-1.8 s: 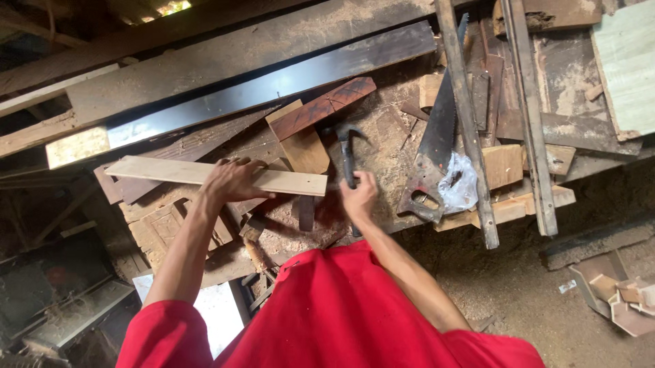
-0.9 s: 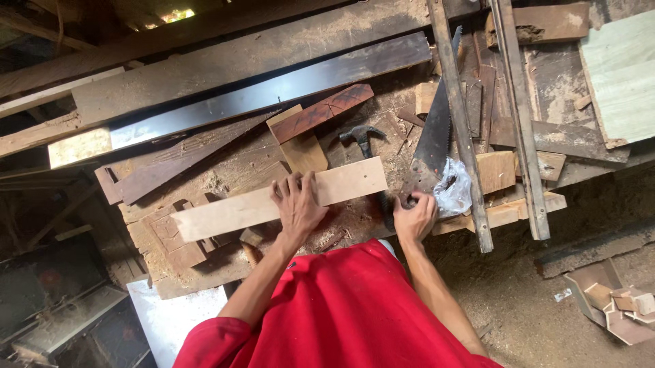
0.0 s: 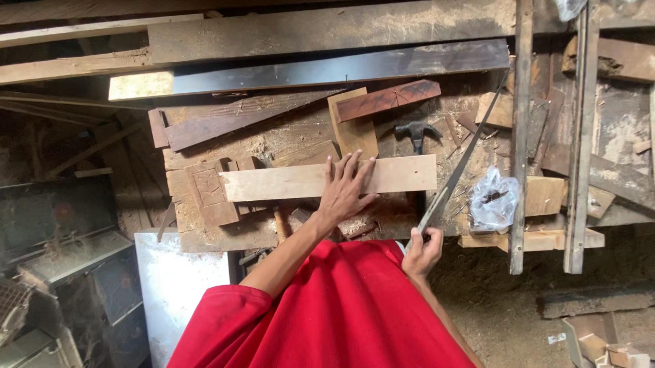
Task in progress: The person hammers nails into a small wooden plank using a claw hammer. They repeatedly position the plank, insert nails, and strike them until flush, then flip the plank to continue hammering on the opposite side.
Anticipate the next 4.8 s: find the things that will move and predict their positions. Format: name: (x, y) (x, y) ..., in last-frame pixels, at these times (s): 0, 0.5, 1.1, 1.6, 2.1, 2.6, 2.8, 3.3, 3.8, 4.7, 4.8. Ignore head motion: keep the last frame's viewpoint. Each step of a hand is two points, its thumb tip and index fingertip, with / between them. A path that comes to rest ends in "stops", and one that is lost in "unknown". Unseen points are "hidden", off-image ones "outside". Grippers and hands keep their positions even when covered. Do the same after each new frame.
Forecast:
light wooden plank: (329, 179) (323, 174) (323, 177) (323, 177) (323, 177) (323, 177) (323, 177) (335, 183) (394, 179) (393, 170) (392, 171)
hand saw: (461, 166) (448, 131) (319, 94) (317, 92) (309, 61) (306, 34) stops
small dark wooden block: (303, 217) (303, 217) (303, 217) (303, 217) (303, 217) (303, 217) (303, 217) (303, 217) (303, 217) (295, 204) (287, 202)
left hand: (374, 198)/(370, 158) (376, 196)/(371, 167) (298, 134)/(310, 124) (293, 113)/(302, 99) (294, 76)/(301, 62) (295, 60)/(298, 46) (313, 133)/(314, 112) (300, 209)/(287, 169) (322, 193)/(309, 166) (305, 200)/(296, 185) (300, 194)/(280, 176)
right hand: (417, 230)/(421, 234) (395, 214)/(405, 215) (381, 165)/(387, 147) (384, 131)/(383, 113) (381, 62)/(375, 42) (375, 38)/(372, 23) (374, 101)/(360, 90) (370, 200)/(369, 155) (433, 197)/(428, 154) (438, 189)/(435, 149) (437, 190)/(434, 150)

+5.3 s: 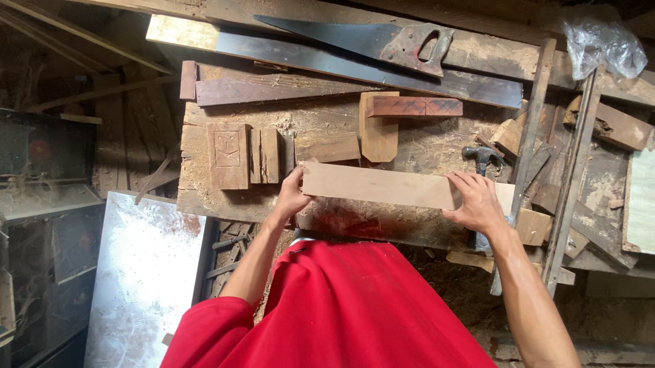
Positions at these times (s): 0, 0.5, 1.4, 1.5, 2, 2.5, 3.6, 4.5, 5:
left hand: (320, 195)/(315, 165) (315, 188)/(307, 162) (309, 184)/(314, 172) (311, 180)/(316, 171) (310, 181)/(297, 165) (308, 183)/(306, 177) (311, 183)/(309, 177) (399, 219)/(406, 213) (447, 238)/(445, 227)
right hand: (444, 212)/(448, 173) (436, 215)/(448, 170) (318, 179)/(319, 172) (318, 180)/(316, 174) (315, 184)/(314, 179) (310, 181)/(310, 177) (387, 199)/(388, 195) (445, 220)/(451, 215) (449, 232)/(467, 220)

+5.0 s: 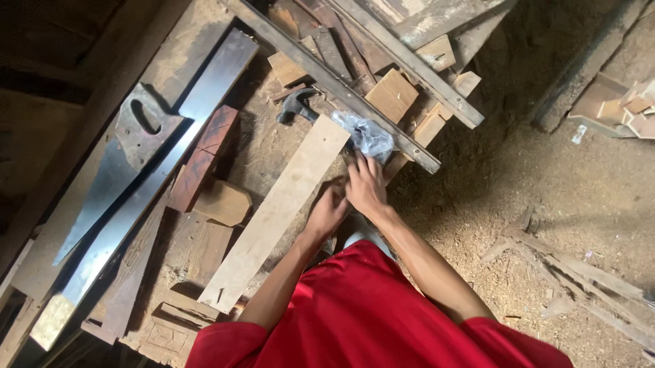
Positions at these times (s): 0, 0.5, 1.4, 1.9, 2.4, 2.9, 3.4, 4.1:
light wooden plank: (275, 213) (275, 213) (275, 213) (275, 213) (275, 213) (275, 213) (250, 231) (243, 238)
claw hammer: (311, 117) (311, 133) (328, 127) (321, 145) (232, 253) (198, 287) (199, 278) (203, 272)
metal nail: (220, 294) (220, 294) (220, 294) (220, 294) (220, 294) (220, 294) (220, 294) (183, 293)
left hand: (348, 198)/(341, 187) (332, 199)/(337, 204) (348, 194)/(339, 171) (339, 219)/(335, 195) (254, 286)/(248, 278) (183, 304)/(165, 298) (175, 307)/(161, 295) (184, 301)/(167, 287)
right hand: (351, 183)/(351, 160) (341, 174)/(349, 153) (342, 167)/(342, 166) (339, 189)/(336, 181) (253, 276)/(258, 271) (218, 308)/(230, 305) (222, 301)/(234, 298) (226, 294)/(236, 292)

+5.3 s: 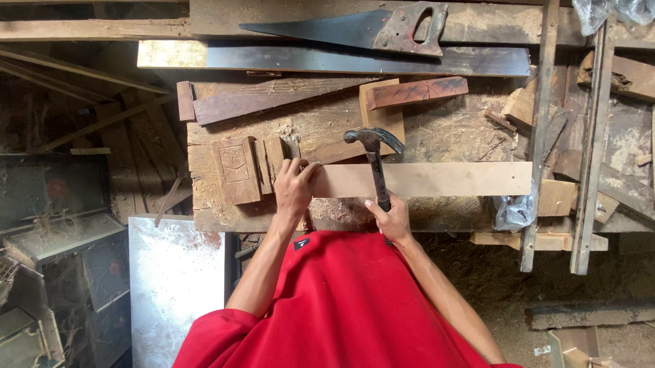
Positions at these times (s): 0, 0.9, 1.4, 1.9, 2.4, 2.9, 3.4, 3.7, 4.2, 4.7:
claw hammer: (377, 172) (375, 172) (374, 171) (368, 171) (361, 187) (358, 197) (356, 199) (349, 196) (357, 181) (350, 190)
left hand: (318, 170)/(315, 164) (308, 179)/(314, 176) (318, 183)/(319, 175) (315, 177)/(317, 172) (316, 178)/(317, 171) (317, 179)/(318, 168) (314, 175)/(315, 166) stops
right hand: (368, 203)/(374, 208) (366, 201)/(373, 207) (366, 201)/(373, 206) (369, 201)/(378, 204) (368, 209)/(376, 209) (366, 219)/(374, 217) (366, 217)/(377, 217) (362, 215)/(372, 210) (360, 200)/(370, 207) (353, 202)/(363, 207)

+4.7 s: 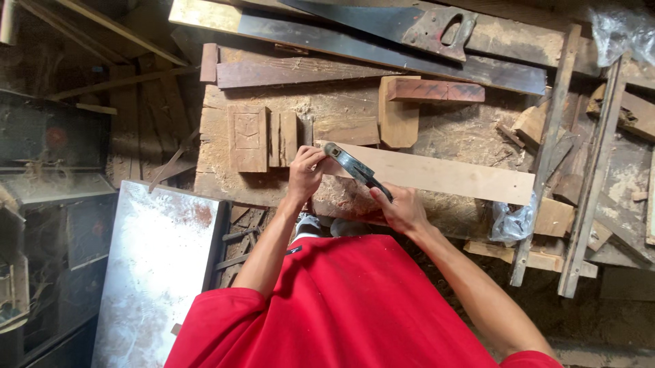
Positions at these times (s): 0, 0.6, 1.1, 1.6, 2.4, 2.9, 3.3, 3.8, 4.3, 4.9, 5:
claw hammer: (366, 178) (366, 179) (378, 171) (376, 172) (371, 175) (371, 183) (374, 181) (369, 184) (367, 185) (368, 178) (366, 185)
left hand: (326, 161)/(329, 152) (328, 160)/(329, 152) (342, 178)/(329, 127) (343, 172)/(331, 130) (330, 165)/(334, 134) (324, 172)/(335, 134) (324, 154)/(323, 134) (322, 150)/(331, 160) (321, 147)/(327, 162) (323, 150)/(332, 155) (323, 148)/(329, 161)
right hand: (369, 189)/(375, 199) (372, 194)/(373, 196) (385, 187)/(388, 203) (383, 186)/(391, 206) (379, 188)/(381, 200) (378, 196)/(382, 207) (381, 199)/(380, 206) (375, 197)/(378, 205) (373, 201)/(383, 210) (376, 195)/(380, 196) (374, 198)/(381, 208)

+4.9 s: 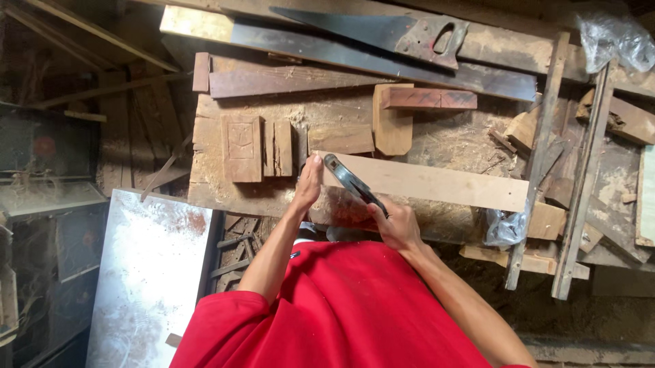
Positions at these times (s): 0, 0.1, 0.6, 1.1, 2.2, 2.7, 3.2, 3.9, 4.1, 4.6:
left hand: (315, 160)/(324, 165) (315, 159)/(322, 171) (315, 158)/(321, 169) (315, 158)/(323, 167) (318, 163)/(324, 167) (312, 164)/(319, 160) (315, 161)/(313, 154) stops
right hand: (369, 205)/(372, 206) (367, 208)/(374, 217) (366, 210)/(373, 217) (364, 209)/(370, 214) (367, 213)/(376, 214) (367, 209)/(369, 206) (369, 214)/(378, 216) (368, 211)/(374, 210) (362, 209)/(365, 204) (356, 201)/(367, 212)

